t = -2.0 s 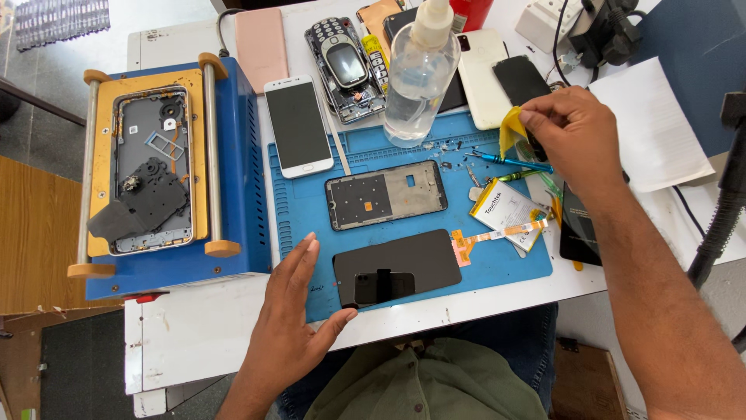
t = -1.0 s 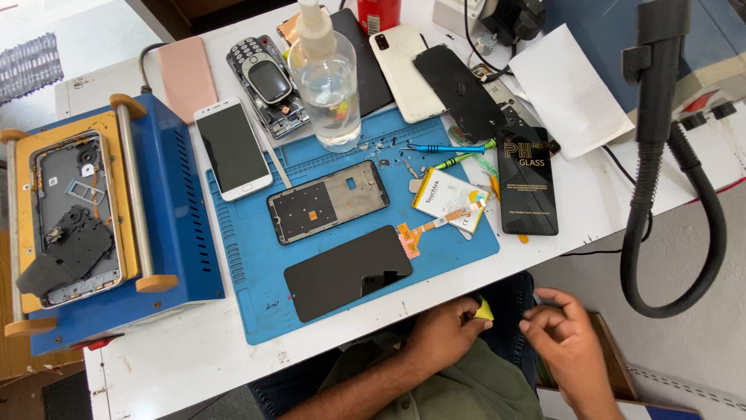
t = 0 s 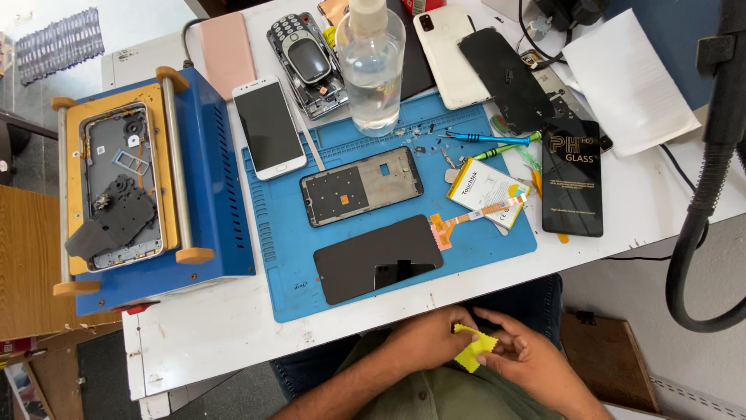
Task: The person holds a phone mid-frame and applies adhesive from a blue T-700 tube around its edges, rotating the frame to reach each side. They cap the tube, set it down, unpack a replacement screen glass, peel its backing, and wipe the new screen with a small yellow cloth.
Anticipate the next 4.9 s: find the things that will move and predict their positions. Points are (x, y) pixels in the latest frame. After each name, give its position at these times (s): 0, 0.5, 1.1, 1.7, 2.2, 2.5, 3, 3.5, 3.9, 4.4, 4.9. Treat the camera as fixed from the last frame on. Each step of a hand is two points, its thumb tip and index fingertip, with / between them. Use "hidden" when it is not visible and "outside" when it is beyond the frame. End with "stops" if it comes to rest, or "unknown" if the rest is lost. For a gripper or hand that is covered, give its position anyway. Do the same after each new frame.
small yellow cloth: (474, 348) (474, 326) (465, 327) (460, 326) (457, 342) (465, 344) (395, 275) (323, 239) (381, 222) (446, 251) (442, 214)
left hand: (472, 337)/(469, 331) (462, 329)/(466, 308) (449, 312)/(457, 307) (438, 318)/(444, 305) (449, 328)/(453, 325) (459, 335)/(458, 333) (352, 328)/(338, 300) (351, 303)/(300, 234) (353, 306)/(286, 228) (352, 307)/(277, 230) (345, 308)/(276, 229)
right hand: (483, 359)/(479, 316) (493, 324)/(487, 316) (480, 319)/(468, 321) (484, 329)/(470, 324) (470, 345)/(461, 340) (473, 344)/(466, 335) (419, 280)/(401, 269) (346, 245)/(331, 238) (410, 226)/(388, 220) (474, 253)/(453, 244) (457, 222)/(447, 208)

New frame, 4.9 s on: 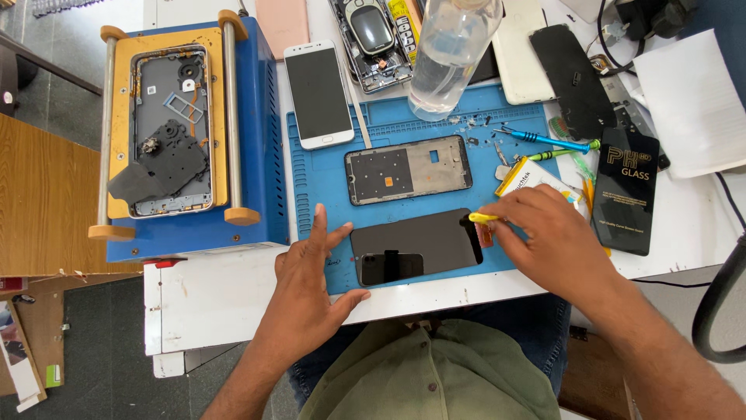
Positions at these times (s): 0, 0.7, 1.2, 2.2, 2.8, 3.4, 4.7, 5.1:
small yellow cloth: (481, 218) (423, 267) (359, 273) (372, 265) (439, 244) (505, 234) (354, 233) (464, 213)
right hand: (497, 228)/(488, 213) (440, 276)/(425, 258) (386, 283)/(366, 274) (395, 266)/(376, 265) (474, 245)/(443, 240) (535, 237)/(501, 231) (375, 238)/(359, 234) (485, 224)/(464, 214)

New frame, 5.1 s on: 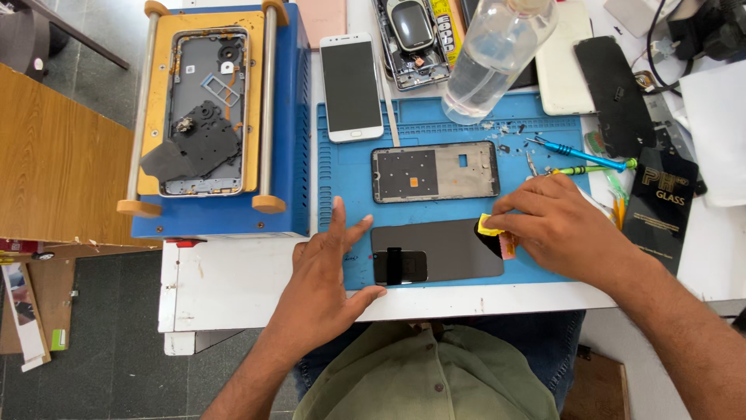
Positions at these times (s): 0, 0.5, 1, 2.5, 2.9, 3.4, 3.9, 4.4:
small yellow cloth: (487, 225) (504, 327) (434, 314) (607, 257) (648, 201) (504, 252) (356, 254) (321, 419)
left hand: (384, 296)/(335, 202) (385, 298)/(334, 203) (354, 281)/(334, 195) (368, 374)/(371, 366) (338, 317)/(337, 310) (376, 385)/(375, 378) (387, 387)/(388, 380) (397, 388)/(400, 372)
right hand: (508, 239)/(487, 226) (528, 335)/(508, 321) (457, 325)/(437, 314) (607, 270)/(601, 253) (616, 245)/(614, 228) (521, 267)/(516, 246) (371, 270)/(365, 254) (340, 419)/(328, 416)

